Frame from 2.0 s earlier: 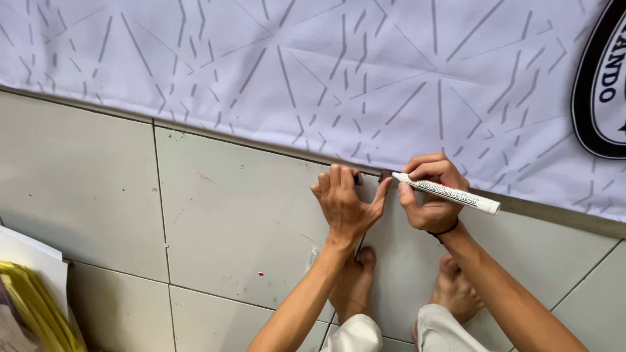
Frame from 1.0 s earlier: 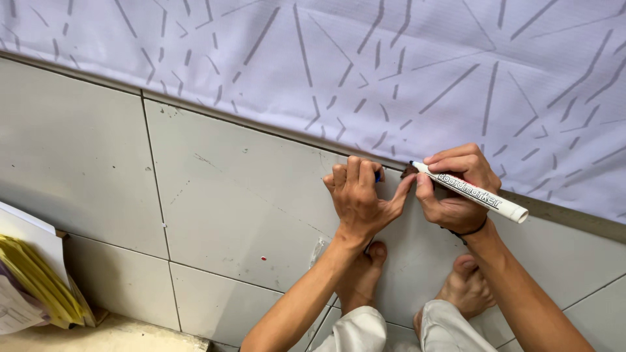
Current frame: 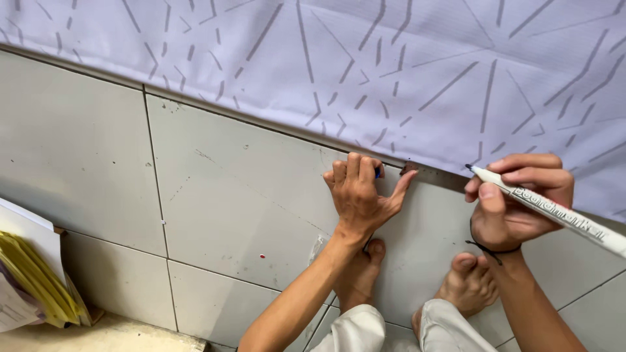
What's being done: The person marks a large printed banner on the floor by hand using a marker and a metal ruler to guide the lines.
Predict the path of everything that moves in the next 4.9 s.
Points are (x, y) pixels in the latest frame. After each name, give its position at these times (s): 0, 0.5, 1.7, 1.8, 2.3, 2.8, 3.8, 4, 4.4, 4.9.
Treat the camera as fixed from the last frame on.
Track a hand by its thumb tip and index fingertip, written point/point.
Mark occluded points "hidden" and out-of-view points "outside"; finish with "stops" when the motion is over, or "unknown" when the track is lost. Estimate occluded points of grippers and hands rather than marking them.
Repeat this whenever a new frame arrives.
white board marker: (550, 209) (565, 282) outside outside (509, 294) (318, 214) (394, 225) (404, 222) (412, 213) (434, 208)
long metal ruler: (577, 217) outside (611, 250) (600, 251) (415, 295) (169, 184) (174, 117) (191, 126) (215, 131) (245, 131)
blue marker cap: (378, 172) hidden hidden hidden (249, 234) (152, 147) (163, 87) (171, 93) (173, 95) (211, 98)
left hand: (413, 170)/(376, 176) (512, 225)/(491, 222) (534, 220)/(526, 217) (532, 226)/(519, 221) (291, 250)/(258, 252) (207, 165)/(154, 160) (211, 116)/(165, 103) (219, 116)/(173, 103) (224, 118)/(180, 101) (259, 122)/(217, 106)
right hand: (492, 177)/(513, 181) (552, 246)/(549, 244) (616, 241)/outside (612, 246)/outside (470, 262)/(489, 256) (295, 194)/(296, 176) (385, 198)/(399, 197) (399, 195)/(417, 193) (400, 186)/(430, 179) (421, 181)/(447, 175)

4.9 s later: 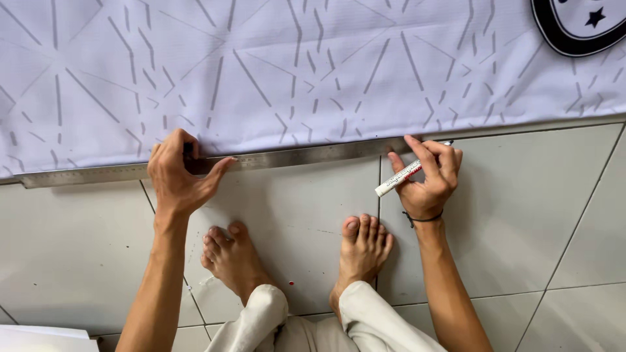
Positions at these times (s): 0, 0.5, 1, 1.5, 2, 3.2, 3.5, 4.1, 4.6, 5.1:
white board marker: (412, 169) (416, 167) (421, 165) (428, 164) (435, 159) (451, 158) stops
long metal ruler: (223, 163) (238, 155) (237, 156) (244, 156) (252, 155) (268, 153) stops
blue marker cap: (188, 152) (204, 148) (210, 153) (222, 154) (233, 157) (244, 154) stops
left hand: (235, 157)/(195, 157) (248, 148)/(209, 154) (250, 150)/(214, 158) (262, 150)/(226, 159) (272, 158)/(238, 162) (280, 153)/(248, 153) stops
right hand: (391, 152)/(409, 137) (398, 147)/(414, 132) (402, 145)/(417, 131) (415, 144)/(427, 130) (405, 138)/(441, 128) (424, 137)/(464, 129) (423, 136)/(460, 130) stops

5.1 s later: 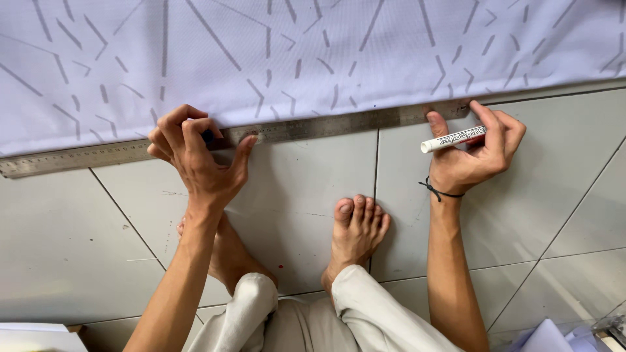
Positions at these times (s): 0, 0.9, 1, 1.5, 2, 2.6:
white board marker: (459, 138) (459, 136) (460, 136) (461, 138) (463, 151) (465, 150)
long metal ruler: (243, 135) (242, 134) (242, 134) (250, 136) (251, 148) (249, 156)
blue marker cap: (207, 136) (208, 134) (208, 134) (212, 137) (222, 141) (224, 144)
left hand: (255, 133)/(215, 136) (256, 132)/(216, 134) (257, 132)/(217, 135) (258, 136)/(217, 139) (260, 144)/(223, 145) (261, 146)/(228, 147)
right hand: (431, 110)/(474, 101) (432, 108)/(476, 101) (432, 109)/(476, 101) (428, 112)/(476, 105) (443, 122)/(490, 117) (448, 125)/(489, 122)

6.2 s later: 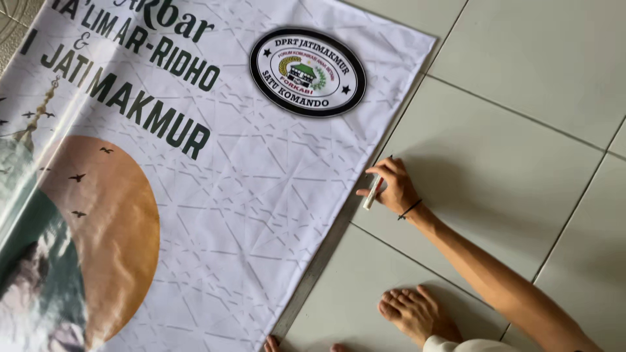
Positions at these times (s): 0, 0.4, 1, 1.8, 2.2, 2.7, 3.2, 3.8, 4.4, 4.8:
white board marker: (377, 186) (376, 201) (322, 333) outside outside outside outside outside outside outside
right hand: (357, 191)/(367, 170) (359, 199)/(359, 186) (307, 341)/(302, 335) outside outside outside outside outside outside outside

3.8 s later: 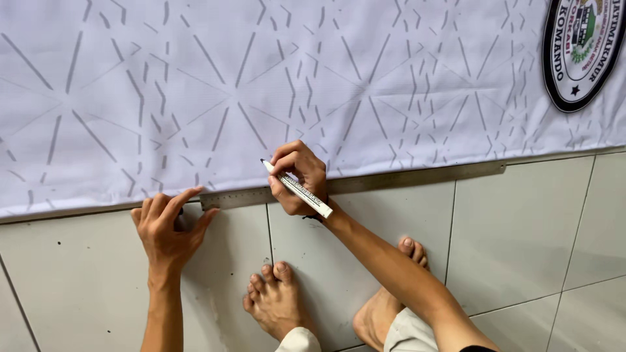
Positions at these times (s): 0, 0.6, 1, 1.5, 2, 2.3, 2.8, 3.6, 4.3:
white board marker: (297, 189) (285, 210) (316, 201) (519, 182) (518, 193) (512, 194) (511, 190) (498, 175) (371, 188)
blue marker cap: hidden (179, 209) (199, 208) hidden hidden hidden hidden (288, 189) (183, 212)
left hand: (217, 208)/(199, 187) (212, 200)/(193, 182) (235, 197)/(217, 194) (415, 193)/(409, 180) (421, 184)/(408, 178) (419, 182)/(410, 178) (418, 183)/(411, 178) (308, 181)/(294, 186) (227, 201)/(198, 213)
right hand: (269, 174)/(274, 175) (258, 197)/(262, 198) (295, 184)/(298, 183) (508, 156)/(514, 158) (518, 169)/(515, 169) (512, 171)/(510, 170) (511, 168)/(508, 167) (483, 150)/(493, 158) (340, 172)/(352, 172)

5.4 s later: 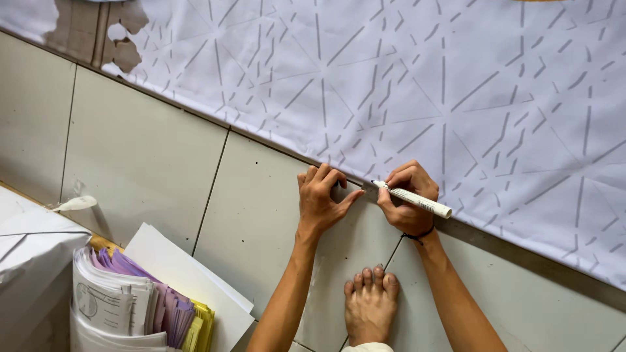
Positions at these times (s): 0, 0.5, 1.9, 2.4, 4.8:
white board marker: (412, 198) (401, 197) (459, 200) (573, 236) (596, 261)
long metal ruler: (514, 252) (514, 252) (514, 252) (525, 253) (532, 246)
left hand: (364, 191)/(342, 190) (363, 190)/(341, 189) (363, 193)/(343, 191) (458, 247)/(451, 239) (425, 219)/(418, 216)
right hand: (381, 184)/(390, 187) (374, 184)/(382, 188) (424, 180)/(439, 185) (545, 207)/(553, 213) (571, 234)/(574, 241)

